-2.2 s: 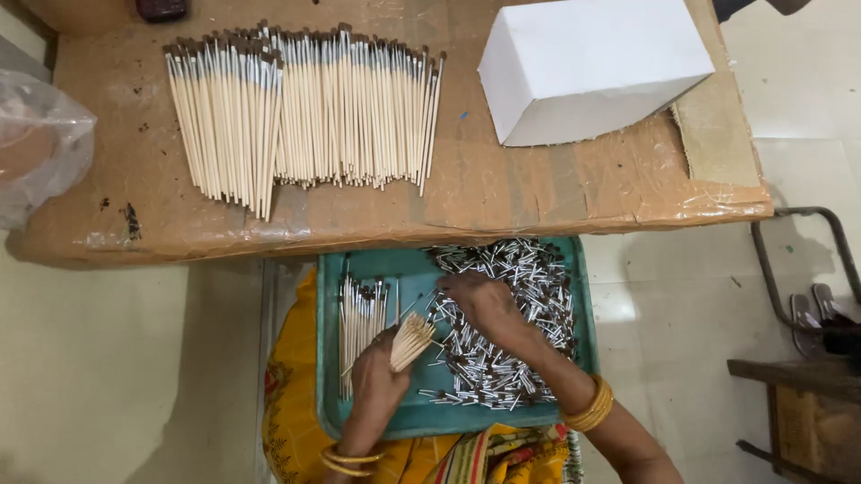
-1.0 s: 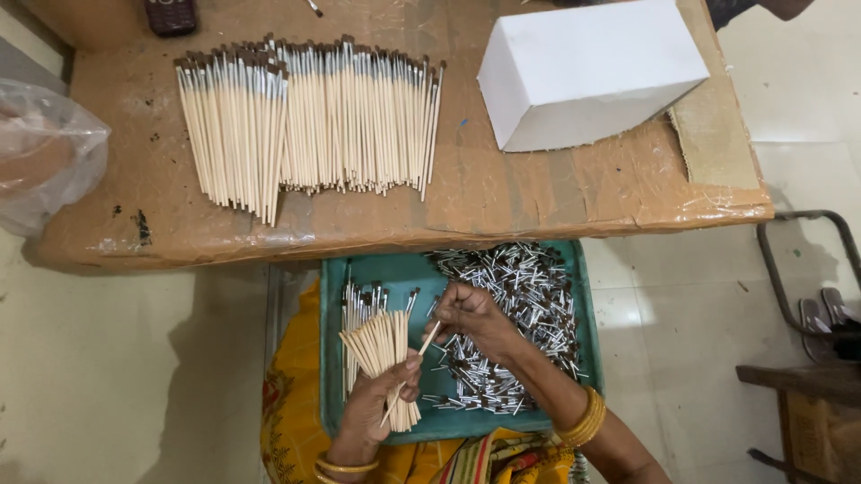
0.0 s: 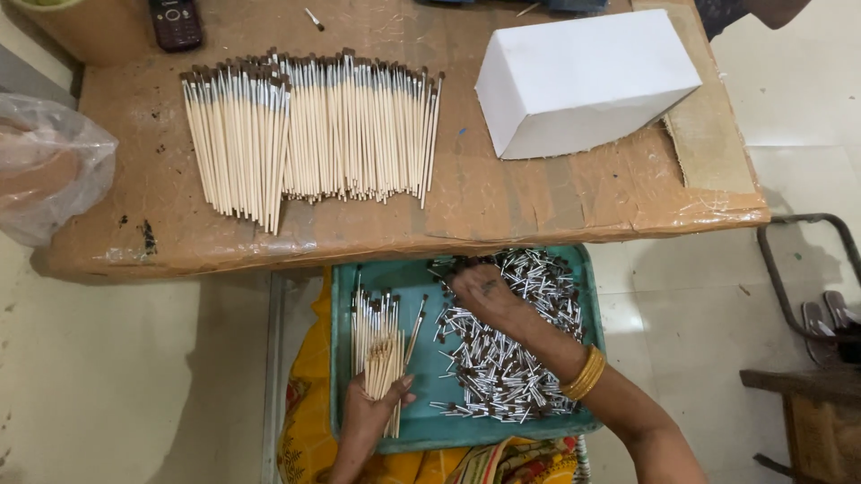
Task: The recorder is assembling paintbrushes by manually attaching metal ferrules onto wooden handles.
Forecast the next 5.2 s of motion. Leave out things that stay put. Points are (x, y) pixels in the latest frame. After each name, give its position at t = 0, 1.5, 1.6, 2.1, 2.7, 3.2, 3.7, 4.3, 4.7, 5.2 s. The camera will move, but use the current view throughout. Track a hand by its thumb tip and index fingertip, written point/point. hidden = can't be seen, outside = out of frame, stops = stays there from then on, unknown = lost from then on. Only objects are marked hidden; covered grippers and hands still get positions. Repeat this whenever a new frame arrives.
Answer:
bundle of wooden handles: (381, 371) (387, 359) (411, 372) (366, 371) (388, 370) (395, 370) (400, 364) (380, 366) (391, 363) (385, 372)
wooden paintbrush handle: hidden hidden hidden hidden (411, 372) (420, 347) hidden hidden hidden hidden
wooden paintbrush handle: hidden hidden hidden hidden hidden hidden hidden (405, 368) (416, 366) (415, 351)
left hand: (406, 379)/(404, 373) (421, 361)/(418, 358) (420, 375)/(416, 364) (396, 371)/(397, 362) (412, 364)/(414, 357) (409, 375)/(404, 362) (414, 383)/(413, 362) (408, 361)/(407, 351) (416, 358)/(419, 350) (403, 376)/(397, 369)
right hand: (479, 279)/(480, 281) (444, 310)/(442, 317) (441, 319)/(439, 325) (449, 286)/(437, 280) (444, 306)/(445, 310) (463, 297)/(443, 280) (452, 288)/(432, 276) (448, 290)/(446, 283) (451, 300)/(452, 305) (447, 306)/(436, 289)

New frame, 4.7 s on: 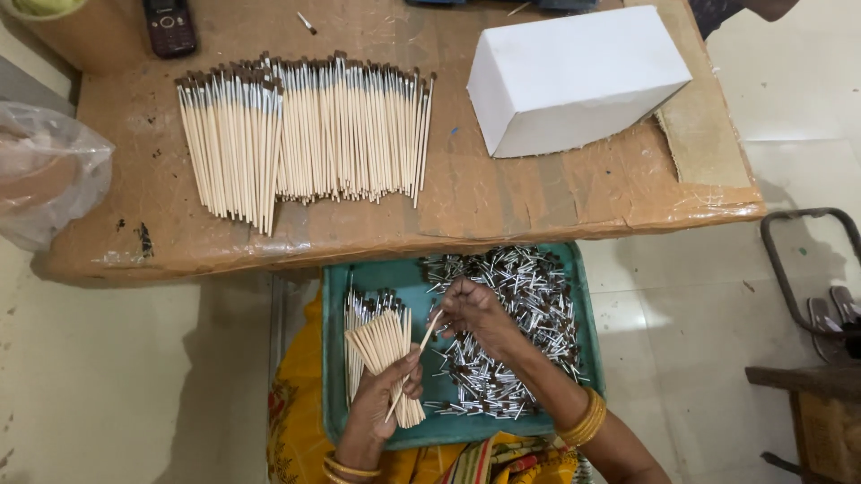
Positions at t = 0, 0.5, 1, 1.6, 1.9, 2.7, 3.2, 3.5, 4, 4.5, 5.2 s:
bundle of wooden handles: (387, 363) (382, 372) (381, 370) (394, 372) (368, 370) (386, 368) (400, 376) (382, 361) (386, 362) (416, 377) (376, 370)
wooden paintbrush handle: hidden hidden (404, 368) (412, 347) (412, 347) hidden hidden hidden hidden hidden hidden
wooden paintbrush handle: hidden hidden hidden hidden hidden (413, 365) (418, 338) hidden hidden hidden hidden
wooden paintbrush handle: hidden hidden hidden hidden hidden hidden hidden hidden (410, 359) (418, 349) (413, 337)
left hand: (412, 358)/(416, 350) (401, 376)/(394, 369) (404, 362)/(408, 356) (404, 378)/(399, 366) (393, 374)/(393, 374) (411, 361)/(416, 353) (402, 384)/(399, 365) (398, 368)/(388, 350) (409, 357)/(413, 346) (408, 381)/(406, 360) (401, 362)/(402, 352)
right hand: (446, 300)/(447, 305) (443, 305)/(431, 289) (442, 297)/(440, 302) (438, 297)/(433, 295) (435, 283)/(429, 279) (446, 301)/(443, 302) (440, 290)/(434, 288) (427, 283)/(437, 286) (442, 292)/(442, 294) (433, 315)/(434, 322) (435, 283)/(433, 276)

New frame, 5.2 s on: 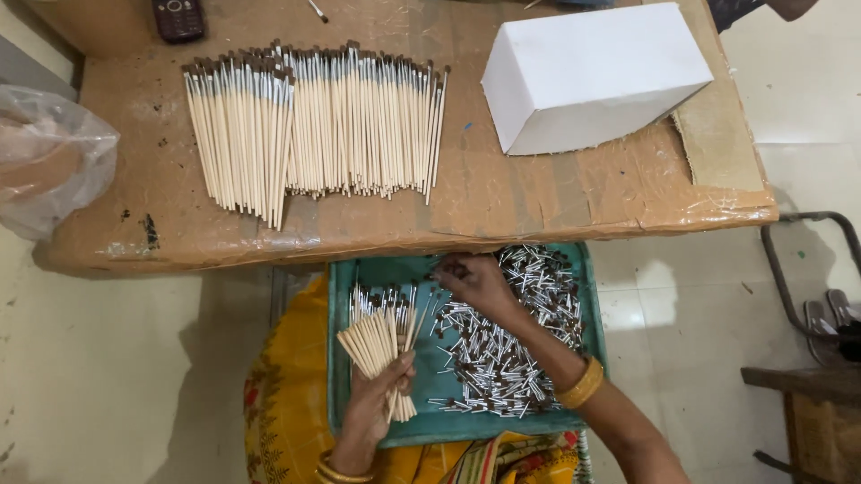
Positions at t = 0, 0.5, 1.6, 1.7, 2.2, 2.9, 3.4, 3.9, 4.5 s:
bundle of wooden handles: (379, 364) (389, 353) (389, 365) (389, 364) (381, 362) (386, 368) (388, 363) (411, 366) (361, 362)
wooden paintbrush handle: hidden (425, 348) (434, 364) stops
wooden paintbrush handle: hidden hidden (413, 369) (413, 368) (418, 358) (416, 333) hidden hidden hidden
wooden paintbrush handle: hidden hidden hidden hidden hidden hidden (410, 368) (428, 343) (409, 342)
left hand: (405, 357)/(405, 347) (423, 355)/(423, 350) (416, 358)/(418, 349) (417, 357)/(417, 350) (418, 364)/(412, 359) (408, 369)/(407, 363) (413, 360)/(413, 349) (418, 375)/(417, 350) (388, 365)/(392, 362)
right hand: (441, 278)/(438, 270) (441, 306)/(444, 310) (447, 295)/(444, 303) (446, 298)/(445, 304) (438, 317)/(435, 321) (465, 288)/(460, 284) (446, 292)/(444, 296) (442, 310)/(446, 316) (443, 274)/(445, 278)

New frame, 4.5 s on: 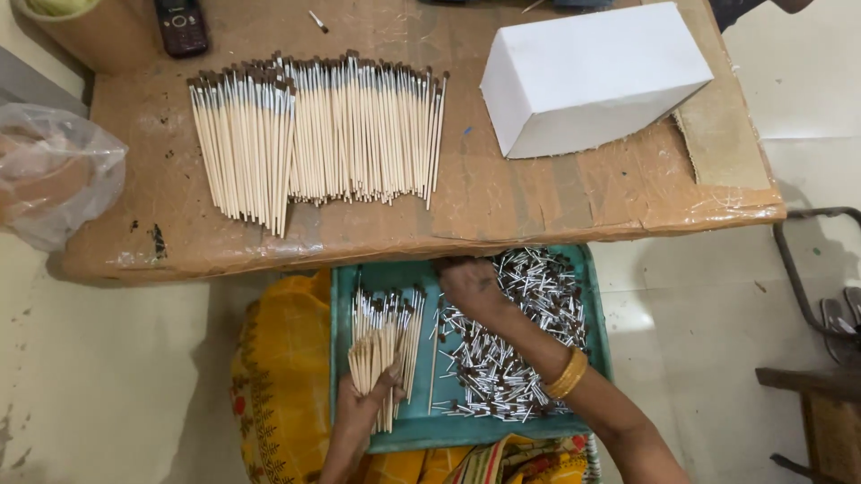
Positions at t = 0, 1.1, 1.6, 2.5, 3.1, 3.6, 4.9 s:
bundle of wooden handles: (369, 367) (398, 377) (389, 371) (385, 373) (400, 366) (408, 364) (389, 373)
wooden paintbrush handle: hidden hidden hidden hidden (423, 366) (437, 356) (442, 372)
left hand: (394, 370)/(399, 367) (414, 381)/(412, 365) (416, 363)/(414, 357) (408, 373)/(408, 371) (423, 357)/(432, 349) (437, 365)/(437, 361) (417, 369)/(416, 359)
right hand: (448, 280)/(451, 283) (445, 289)/(458, 292) (448, 283)/(446, 277) (449, 292)/(440, 285) (456, 296)/(455, 299) (453, 316)/(454, 321) (445, 298)/(443, 298)

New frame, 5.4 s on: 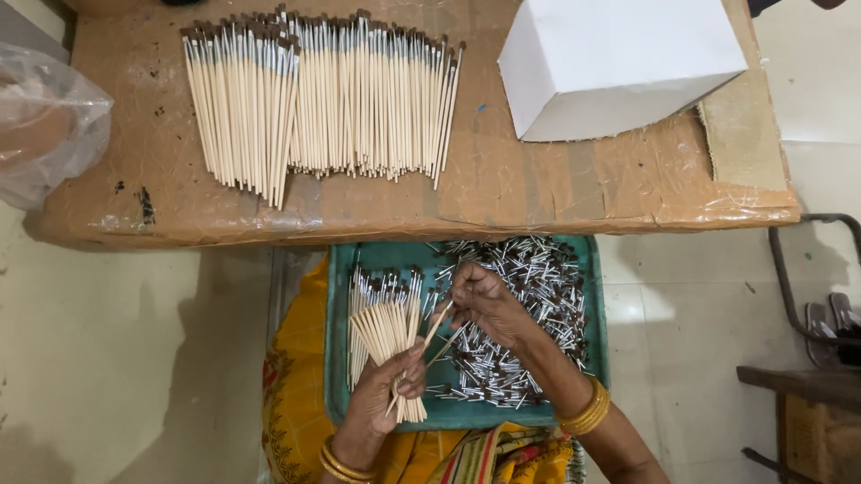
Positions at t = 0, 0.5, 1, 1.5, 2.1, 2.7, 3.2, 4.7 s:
bundle of wooden handles: (391, 358) (403, 359) (375, 342) (397, 346) (421, 361) (386, 347) (398, 348) (395, 343)
wooden paintbrush handle: (417, 356) (425, 339) (425, 339) hidden hidden hidden hidden hidden
wooden paintbrush handle: hidden hidden hidden (422, 351) (430, 333) hidden hidden hidden
left hand: (416, 350)/(420, 344) (403, 367)/(397, 347) (400, 347)/(400, 346) (426, 343)/(422, 329) (412, 371)/(414, 351) (411, 341)/(415, 325) (422, 341)/(428, 331) (423, 339)/(424, 330)
right hand: (457, 289)/(459, 291) (447, 301)/(446, 296) (466, 260)/(456, 250) (461, 283)/(460, 288) (445, 306)/(444, 314) (455, 265)/(456, 258) (458, 287)/(456, 290) (456, 287)/(457, 292)

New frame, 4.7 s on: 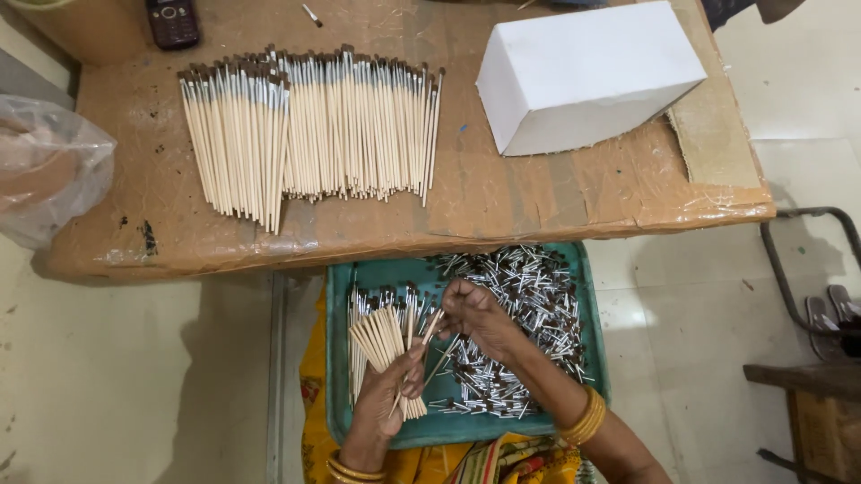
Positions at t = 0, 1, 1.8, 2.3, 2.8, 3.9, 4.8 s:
bundle of wooden handles: (390, 359) (397, 367) (384, 363) (403, 366) (371, 362) (396, 368) (391, 360)
wooden paintbrush handle: hidden hidden (409, 360) (422, 347) (413, 350) hidden hidden
left hand: (416, 352)/(418, 344) (396, 376)/(392, 351) (407, 356)/(412, 343) (413, 375)/(415, 357) (391, 365)/(398, 360) (397, 375)/(395, 356) (414, 354)/(416, 348)
right hand: (446, 300)/(447, 305) (417, 291)/(417, 298) (440, 294)/(440, 297) (436, 314)/(438, 319) (458, 278)/(464, 279) (431, 305)/(429, 304) (446, 296)/(446, 299)

